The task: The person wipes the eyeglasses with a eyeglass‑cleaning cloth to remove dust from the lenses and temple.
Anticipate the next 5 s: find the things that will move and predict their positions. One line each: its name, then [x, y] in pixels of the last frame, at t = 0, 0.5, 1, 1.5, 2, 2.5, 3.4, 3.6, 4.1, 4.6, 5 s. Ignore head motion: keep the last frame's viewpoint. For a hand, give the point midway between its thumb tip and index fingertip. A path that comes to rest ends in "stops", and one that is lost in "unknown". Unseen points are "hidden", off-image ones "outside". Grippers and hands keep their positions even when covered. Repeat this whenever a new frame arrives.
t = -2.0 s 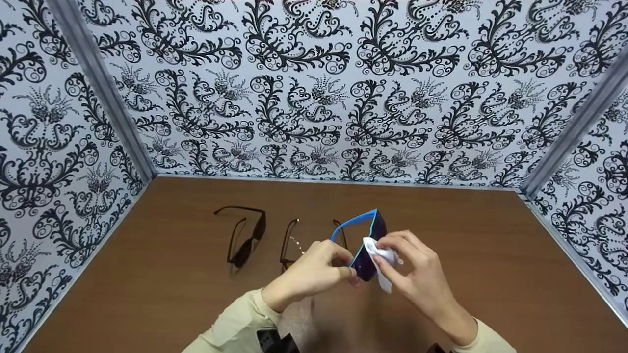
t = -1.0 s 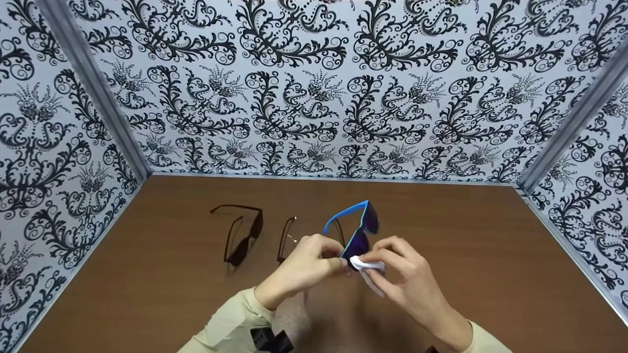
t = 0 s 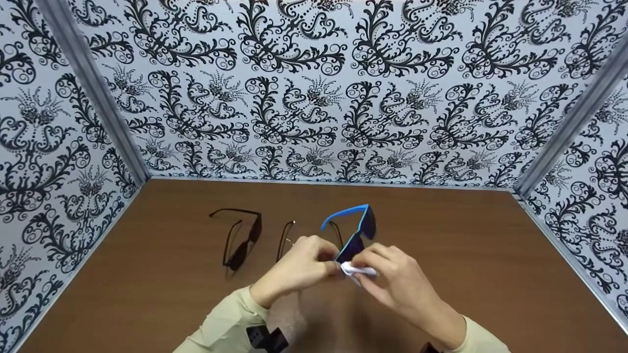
blue-framed sunglasses: [358, 233] [359, 241] [358, 232] [358, 239] [354, 238] [361, 248] stops
white cleaning cloth: [355, 271] [364, 273] [351, 277] [359, 273] [364, 274] [389, 253] [381, 261] [383, 258] [361, 260] [386, 257] [375, 264]
left hand: [342, 273] [344, 279] [337, 271] [339, 277] [329, 272] [335, 282] [330, 285] [333, 288] stops
right hand: [354, 272] [364, 254] [353, 268] [359, 254] [372, 256] [398, 233] [389, 242] [388, 240] [361, 258] [387, 238] [381, 248]

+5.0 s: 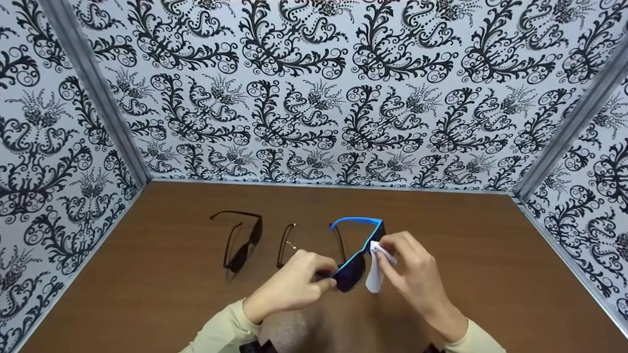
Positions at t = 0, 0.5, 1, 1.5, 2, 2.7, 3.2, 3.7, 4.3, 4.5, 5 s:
blue-framed sunglasses: [363, 251] [358, 239] [356, 226] [362, 217] [356, 207] [364, 226] [368, 232] [367, 236] [364, 244] [365, 245] [368, 250]
white cleaning cloth: [376, 267] [384, 252] [372, 271] [360, 276] [361, 265] [355, 264] [353, 254] [349, 256] [338, 255] [335, 257] [353, 278]
left hand: [336, 287] [333, 277] [329, 267] [339, 256] [335, 240] [340, 251] [343, 264] [343, 269] [344, 277] [343, 276] [344, 284]
right hand: [381, 250] [397, 240] [388, 257] [376, 264] [376, 251] [365, 244] [364, 246] [357, 248] [346, 254] [341, 261] [359, 259]

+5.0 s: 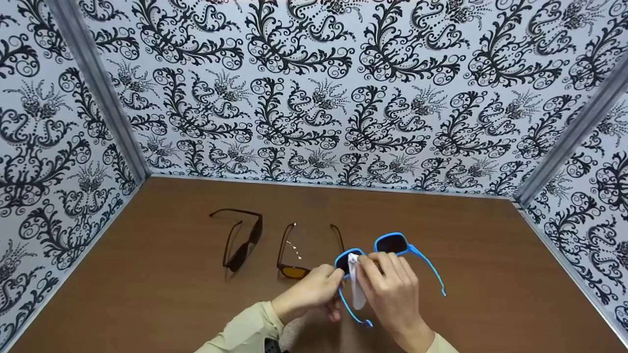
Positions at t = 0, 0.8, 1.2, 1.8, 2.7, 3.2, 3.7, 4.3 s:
white cleaning cloth: [356, 280] [356, 283] [360, 280] [356, 280] [359, 280] [356, 279] [360, 281] [383, 272]
right hand: [362, 262] [359, 273] [365, 262] [361, 267] [363, 267] [358, 265] [364, 269] [390, 254]

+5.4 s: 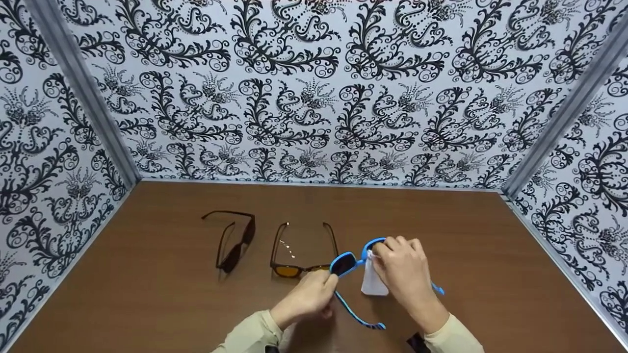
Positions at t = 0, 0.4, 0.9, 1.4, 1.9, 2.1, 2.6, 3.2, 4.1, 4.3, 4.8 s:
blue-framed sunglasses: [360, 261] [360, 260] [359, 259] [359, 261] [358, 259] [358, 259] [357, 259] [351, 252] [327, 239] [325, 238] [322, 237]
white cleaning cloth: [372, 277] [375, 267] [367, 274] [376, 270] [368, 267] [366, 276] [373, 266] [354, 270] [409, 246] [403, 260] [383, 278]
left hand: [336, 287] [335, 289] [335, 288] [335, 291] [336, 291] [335, 291] [333, 293] [331, 288] [307, 275] [305, 273] [301, 274]
right hand: [378, 256] [391, 249] [376, 257] [393, 257] [381, 252] [377, 258] [391, 255] [371, 260] [432, 237] [425, 249] [400, 268]

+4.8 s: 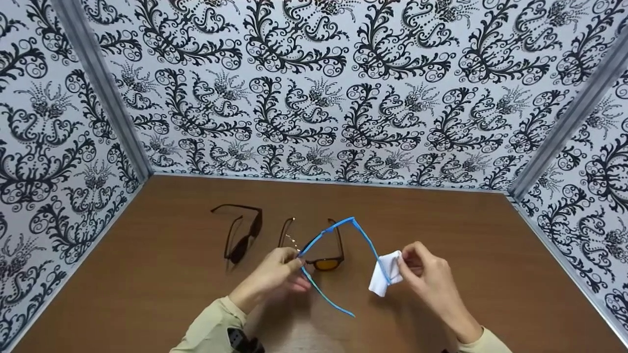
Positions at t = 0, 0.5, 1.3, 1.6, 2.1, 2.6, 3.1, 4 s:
blue-framed sunglasses: [327, 230] [333, 237] [347, 247] [339, 237] [325, 221] [321, 216] [327, 221] [348, 245]
white cleaning cloth: [386, 272] [384, 271] [388, 261] [387, 265] [386, 279] [382, 294] [376, 281] [373, 259]
left hand: [306, 265] [313, 271] [325, 276] [319, 267] [306, 254] [302, 248] [306, 254] [326, 276]
right hand: [402, 262] [391, 256] [389, 246] [389, 250] [388, 258] [388, 274] [385, 268] [388, 251]

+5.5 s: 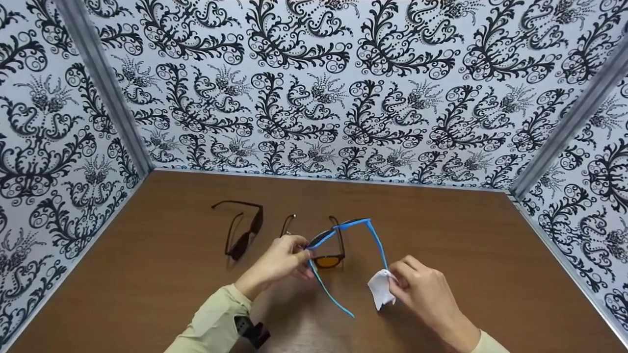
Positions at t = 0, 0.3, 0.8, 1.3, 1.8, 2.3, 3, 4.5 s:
blue-framed sunglasses: [338, 227] [334, 221] [338, 221] [346, 220] [361, 228] [367, 234] [365, 230] [343, 213]
white cleaning cloth: [382, 289] [383, 292] [355, 300] [346, 291] [341, 275] [346, 267] [345, 283] [362, 318]
left hand: [317, 257] [315, 251] [320, 251] [328, 252] [340, 255] [347, 261] [343, 258] [322, 235]
right hand: [394, 281] [395, 287] [371, 292] [353, 287] [348, 268] [350, 260] [351, 274] [370, 311]

